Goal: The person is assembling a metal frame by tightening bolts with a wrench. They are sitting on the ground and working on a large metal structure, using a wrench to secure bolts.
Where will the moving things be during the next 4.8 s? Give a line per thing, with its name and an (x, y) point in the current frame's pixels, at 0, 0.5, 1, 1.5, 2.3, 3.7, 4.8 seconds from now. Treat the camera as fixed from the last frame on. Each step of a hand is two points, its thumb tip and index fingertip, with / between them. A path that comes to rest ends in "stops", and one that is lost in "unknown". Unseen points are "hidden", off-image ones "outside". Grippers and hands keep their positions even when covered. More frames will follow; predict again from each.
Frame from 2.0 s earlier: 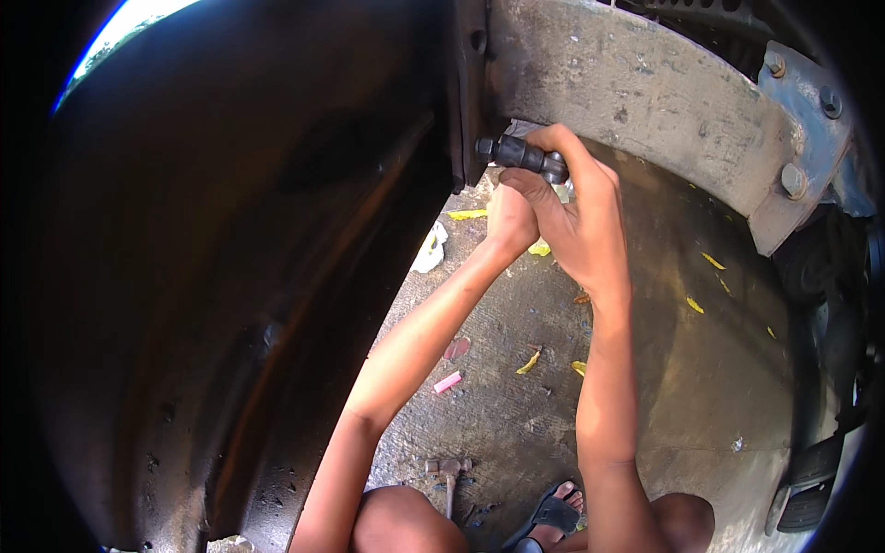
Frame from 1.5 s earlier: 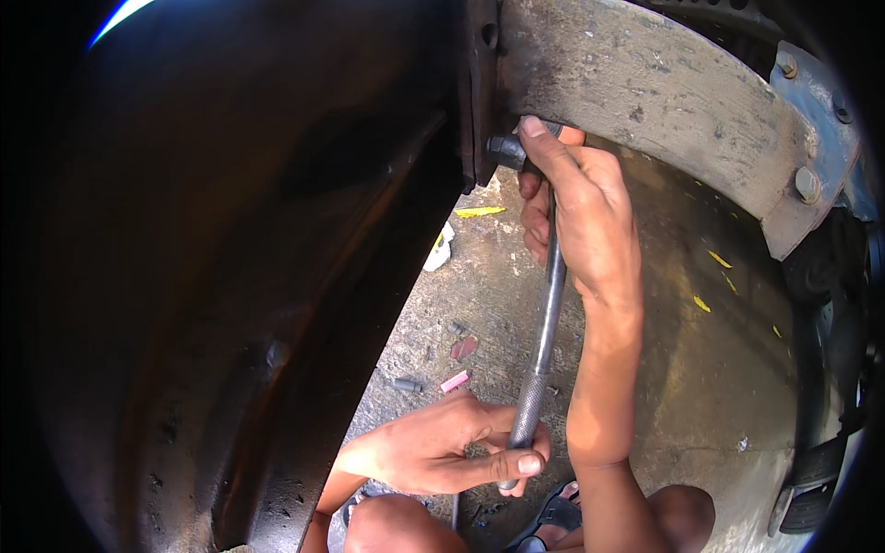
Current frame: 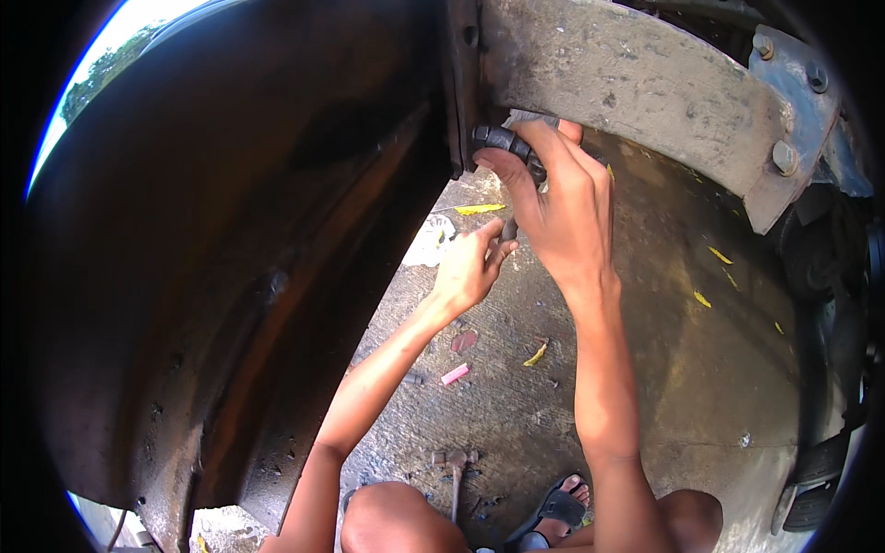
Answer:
steel socket wrench with black socket: (519, 194) (555, 296) (506, 332) (542, 287) (523, 242) (505, 199) (484, 208)
left hand: (516, 248)/(506, 241) (546, 363)/(536, 371) (491, 387)/(481, 402) (557, 365)/(556, 372) (525, 336)/(522, 325) (521, 258)/(508, 251) (488, 236)/(481, 220)
right hand: (482, 156)/(514, 136) (530, 138)/(540, 159) (474, 136)/(488, 144) (523, 149)/(518, 152) (506, 150)/(518, 152) (484, 147)/(505, 136) (498, 144)/(514, 139)

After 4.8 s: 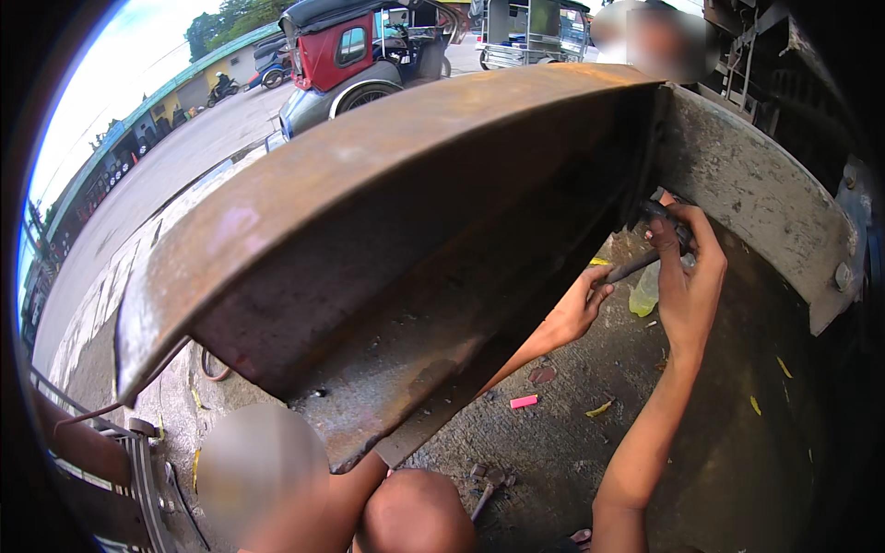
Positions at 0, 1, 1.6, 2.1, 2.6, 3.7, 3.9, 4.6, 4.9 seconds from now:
steel socket wrench with black socket: (639, 263) (642, 252) (574, 391) (544, 444) stops
left hand: (612, 287)/(609, 271) (630, 274)/(624, 255) (512, 386)/(518, 384) (383, 317)/(392, 318) (494, 305)/(503, 316) (519, 408)/(524, 418) (518, 407)/(522, 416) stops
right hand: (656, 216)/(664, 215) (664, 208)/(664, 202) (575, 331)/(583, 338) (652, 258)/(631, 274) (647, 218)/(656, 205) (654, 226)/(652, 201) (666, 233)/(668, 213) (647, 216)/(656, 212) (641, 199)/(645, 225)

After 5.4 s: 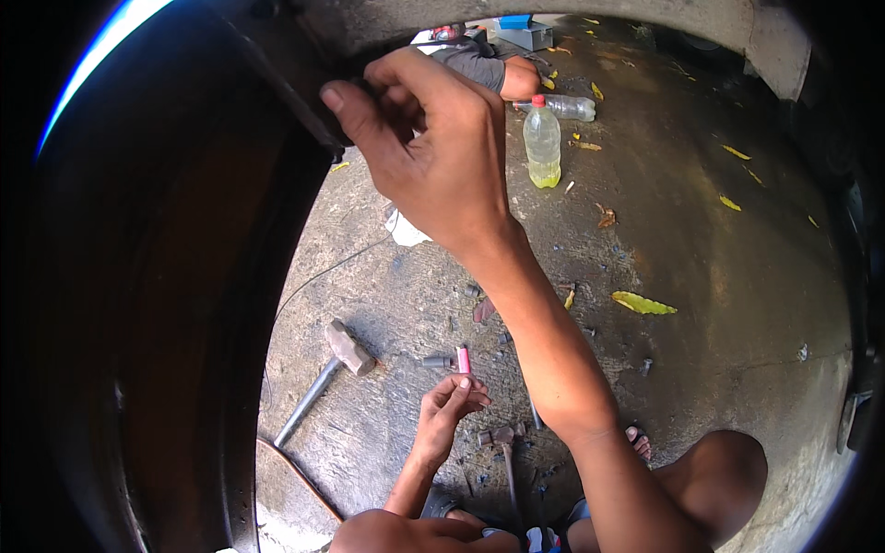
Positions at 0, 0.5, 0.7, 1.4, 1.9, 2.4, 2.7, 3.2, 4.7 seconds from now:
steel socket wrench with black socket: (534, 412) (531, 395) (527, 384) (362, 118) (391, 281) (356, 107) (426, 258) (399, 287) (394, 221)
left hand: (464, 381)/(478, 387) (445, 378)/(461, 380) (439, 379)/(455, 382) (457, 376)/(471, 380) (457, 380)/(470, 384) (459, 377)/(474, 380) (457, 377)/(470, 381) (457, 376)/(475, 381) (468, 368)/(483, 373)
right hand: (332, 99)/(364, 89) (495, 367)/(507, 353) (513, 350)/(524, 339) (448, 137)/(462, 85) (392, 81)/(389, 67) (397, 103)/(390, 65) (392, 98)/(406, 85) (404, 71)/(409, 95) (355, 95)/(373, 110)

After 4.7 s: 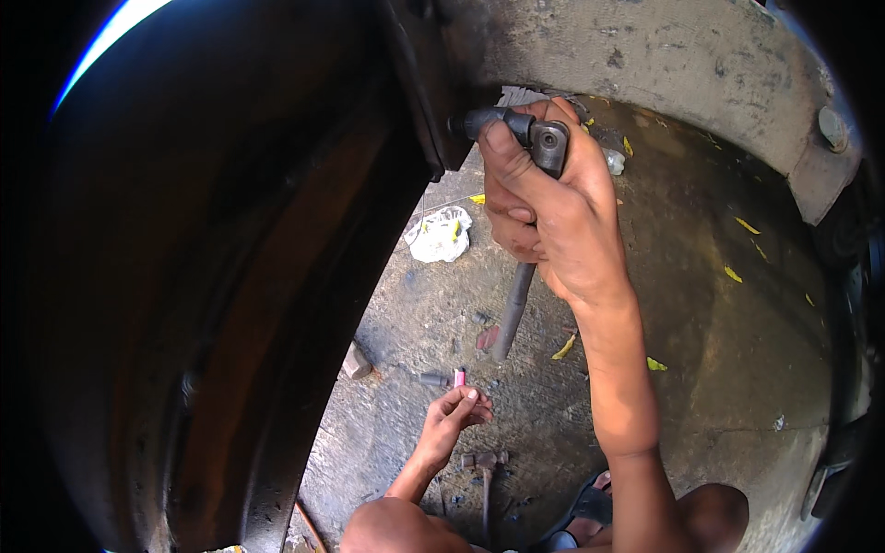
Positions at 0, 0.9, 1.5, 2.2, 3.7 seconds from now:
steel socket wrench with black socket: (528, 263) (514, 319) hidden hidden (642, 261)
black hex nut on bolt: (462, 124) (466, 131) (466, 131) hidden (489, 139)
left hand: (473, 392)/(485, 399) (466, 380)/(476, 379) (569, 203)/(412, 133) (565, 163)/(478, 129) (520, 153)/(435, 137)
right hand: (493, 128)/(487, 141) (483, 254)/(489, 266) (487, 359)/(497, 359) (485, 325)/(494, 323) (523, 124)/(537, 159)

